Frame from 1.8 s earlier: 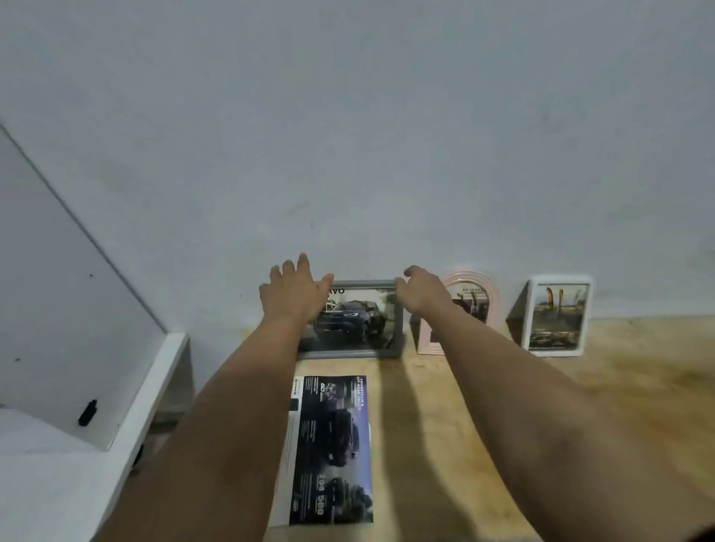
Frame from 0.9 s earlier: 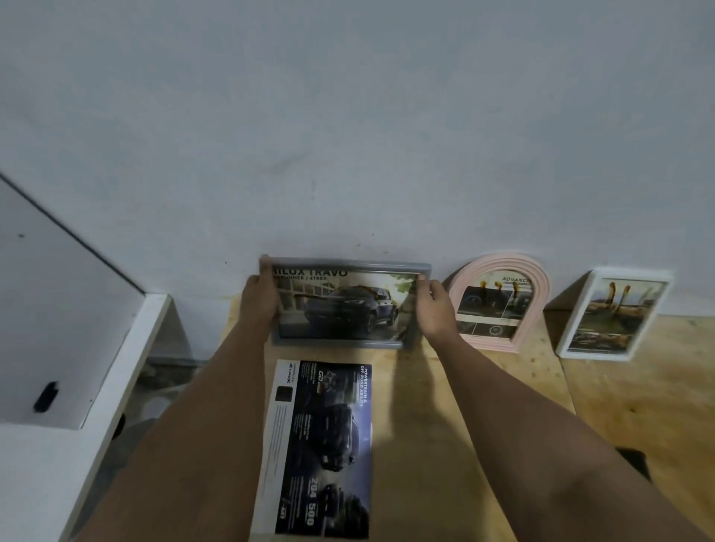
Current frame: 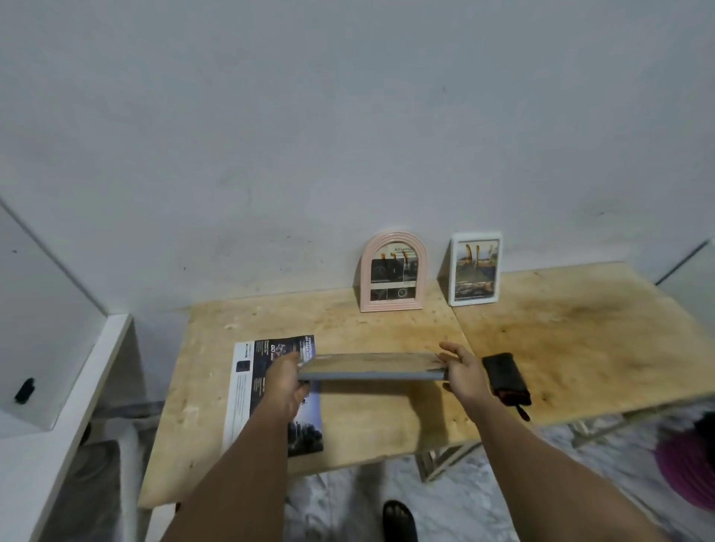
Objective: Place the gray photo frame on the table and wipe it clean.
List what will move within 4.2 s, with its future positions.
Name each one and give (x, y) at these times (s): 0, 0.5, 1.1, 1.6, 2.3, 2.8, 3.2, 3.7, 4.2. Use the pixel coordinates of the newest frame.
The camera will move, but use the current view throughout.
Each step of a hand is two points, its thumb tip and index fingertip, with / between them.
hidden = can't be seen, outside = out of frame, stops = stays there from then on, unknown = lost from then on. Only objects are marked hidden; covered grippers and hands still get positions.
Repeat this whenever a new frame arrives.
gray photo frame: (372, 373) (381, 360) (380, 369) stops
left hand: (297, 363)/(300, 354) (318, 373)/(320, 365) (331, 393)/(334, 405) (322, 396)/(322, 389) (319, 402)/(316, 384) (316, 409)/(315, 385) stops
right hand: (449, 359)/(438, 349) (438, 342)/(436, 331) (434, 373)/(434, 362) (445, 375)/(441, 377) (449, 379)/(444, 385) (448, 378)/(437, 383) (440, 371)/(443, 379) (436, 373)/(436, 375) (437, 374)/(432, 372)

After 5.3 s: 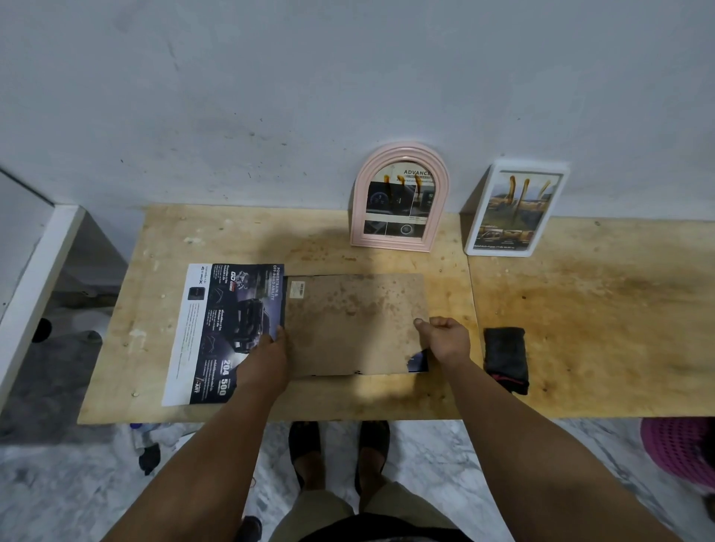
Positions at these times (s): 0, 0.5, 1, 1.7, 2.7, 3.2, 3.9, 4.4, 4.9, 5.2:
gray photo frame: (355, 325) (355, 326) (355, 326) (354, 324) (357, 321) (357, 322) (337, 323) (352, 323) stops
brown backing board: (357, 324) (357, 325) (357, 324) (356, 322) (360, 319) (365, 322) (427, 315) (493, 310) (496, 313) (483, 306)
left hand: (274, 357)/(277, 326) (274, 360)/(279, 325) (274, 366)/(284, 334) (275, 364)/(280, 337) (278, 363)/(285, 338) (280, 361)/(287, 336) (281, 362)/(288, 338) (290, 364)/(286, 343) (289, 363)/(285, 359) (282, 364)/(280, 357)
right hand: (417, 320)/(426, 329) (424, 329)/(425, 330) (426, 331)/(426, 332) (428, 326)/(428, 329) (420, 312)/(420, 318) (427, 314)/(420, 316) (495, 316)/(492, 313) (571, 314)/(575, 312) (488, 298)/(498, 288) (398, 333)/(401, 302)

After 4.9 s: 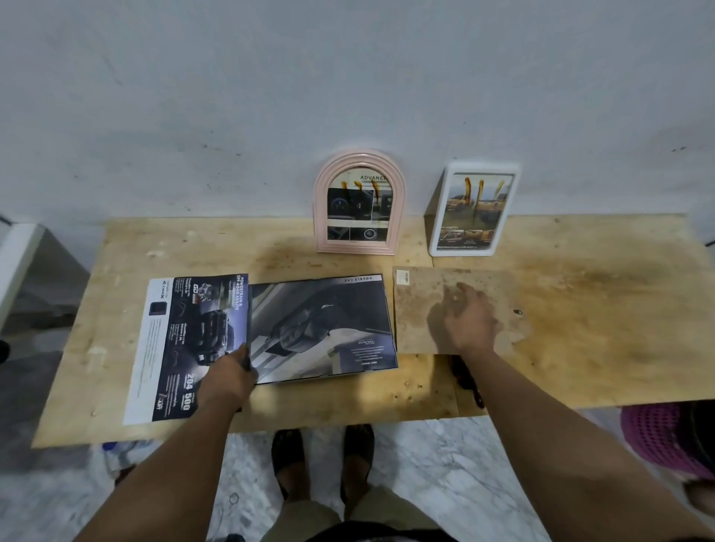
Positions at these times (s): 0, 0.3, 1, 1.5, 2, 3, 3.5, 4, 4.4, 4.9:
gray photo frame: (321, 329) (317, 333) (322, 332) (320, 331) (321, 331) (320, 345) stops
brown backing board: (459, 312) (443, 303) stops
car print with side mirror photo: (322, 329) (322, 329) (319, 332) (320, 331) (315, 332) (286, 289) (120, 331) (90, 366) (87, 356) (82, 356)
left hand: (252, 372)/(248, 368) (245, 373)/(243, 366) (243, 374)/(251, 344) (245, 373)/(251, 344) (256, 372)/(252, 352) (212, 328)/(217, 329) (60, 397)/(58, 405) (64, 438)/(9, 442) (122, 404)/(81, 379) (123, 399)/(87, 376)
right hand: (447, 296)/(457, 287) (361, 336)/(364, 305) (357, 339)/(369, 295) (355, 340)/(370, 296) (358, 331)/(371, 290) (346, 260)/(339, 246) (197, 302)/(191, 295) (161, 306)/(169, 287) (196, 323)/(199, 277) (207, 311)/(203, 286)

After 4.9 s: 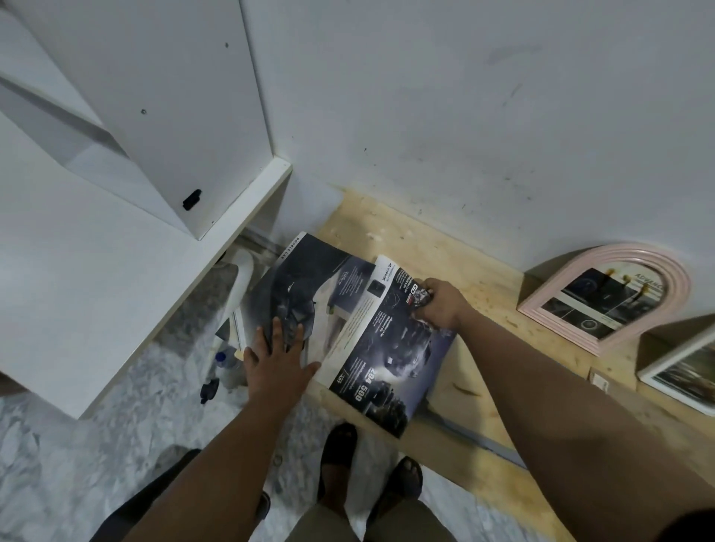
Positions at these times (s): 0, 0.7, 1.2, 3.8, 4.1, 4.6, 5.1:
brown backing board: (648, 419) (648, 419) (648, 419) (653, 459) (665, 454) (560, 416) (514, 403)
car print with side mirror photo: (296, 300) (311, 304) stops
purple car flyer with white strip: (389, 344) (481, 345) (519, 392) (509, 405) (511, 406) (478, 390) hidden
left hand: (318, 358)/(297, 321) (399, 317)/(396, 339) (453, 356)/(457, 351) (472, 383)/(464, 347) (474, 386)/(466, 355) (469, 379)/(461, 356) (456, 373)/(455, 375)
right hand: (416, 321)/(416, 293) (530, 343)/(517, 329) (568, 413)/(566, 409) outside outside (652, 473)/(660, 463) (572, 460)/(588, 463)

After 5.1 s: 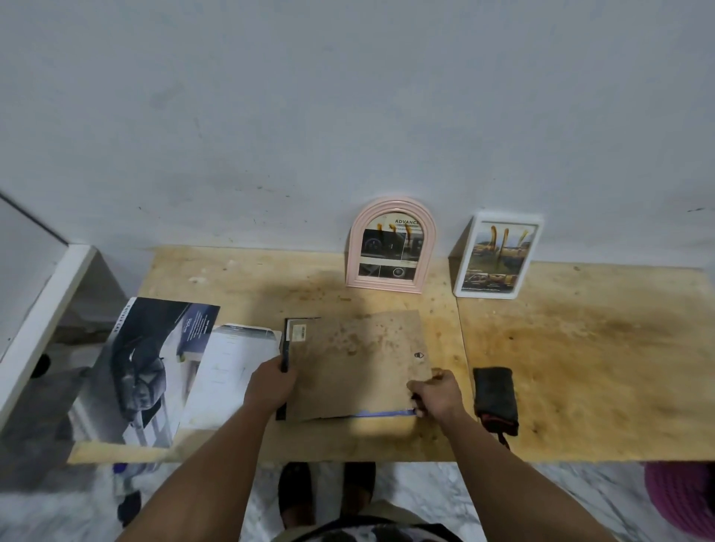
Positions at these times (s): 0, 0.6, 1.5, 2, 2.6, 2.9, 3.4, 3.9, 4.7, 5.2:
left hand: (292, 366)/(297, 368) (297, 373)/(291, 362) (303, 381)/(296, 355) (311, 385)/(298, 347) (310, 385)/(297, 345) (311, 402)/(300, 348) (311, 404)/(300, 350) (334, 370)/(323, 336) (319, 359)/(313, 326) (312, 357)/(304, 329)
right hand: (410, 388)/(425, 383) (406, 382)/(424, 374) (400, 389)/(402, 358) (391, 390)/(388, 346) (377, 397)/(387, 346) (377, 407)/(387, 346) (389, 393)/(388, 346) (361, 363)/(370, 327) (371, 356)/(386, 322) (378, 364)/(390, 329)

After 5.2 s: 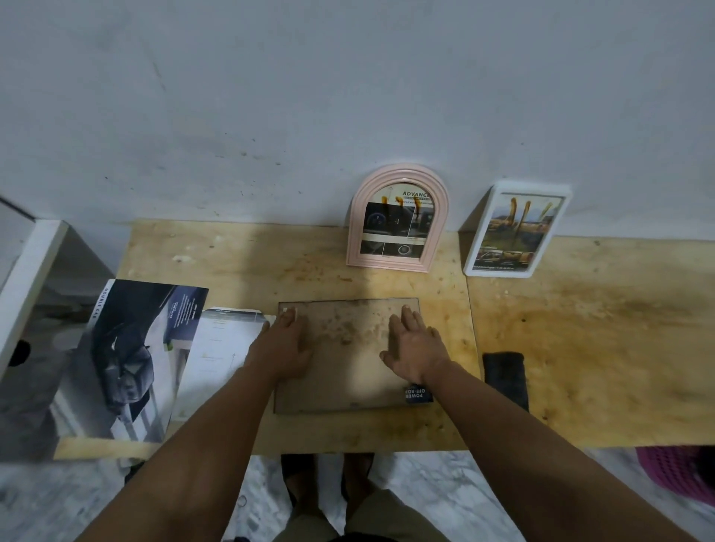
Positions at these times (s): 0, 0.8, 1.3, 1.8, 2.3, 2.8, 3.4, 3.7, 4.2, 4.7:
gray photo frame: (351, 354) (350, 355) (363, 341) (365, 342) (363, 354) (359, 346) stops
brown backing board: (351, 354) (350, 355) (360, 328) hidden hidden hidden hidden hidden hidden hidden
purple car flyer with white strip: hidden hidden hidden (364, 339) (363, 353) (359, 346) stops
dark folded cloth with red trim: (506, 379) (506, 379) (506, 379) (506, 379) (506, 379) (503, 385) (493, 350) (443, 335) (376, 383) (314, 318)
left hand: (311, 346)/(301, 313) (295, 383)/(284, 366) (264, 353)/(279, 333) (278, 312)/(289, 324) (284, 360)/(295, 365) (292, 352)/(291, 348) (302, 353)/(306, 361) (308, 359)/(292, 349) (289, 389)/(282, 369) (316, 396)/(287, 347)
right hand: (382, 352)/(395, 313) (416, 365)/(428, 351) (445, 333)/(433, 336) (447, 313)/(431, 325) (444, 337)/(430, 349) (502, 374)/(529, 376) (490, 339)/(490, 346) (441, 327)/(426, 335) (371, 388)/(369, 390) (313, 324)/(318, 312)

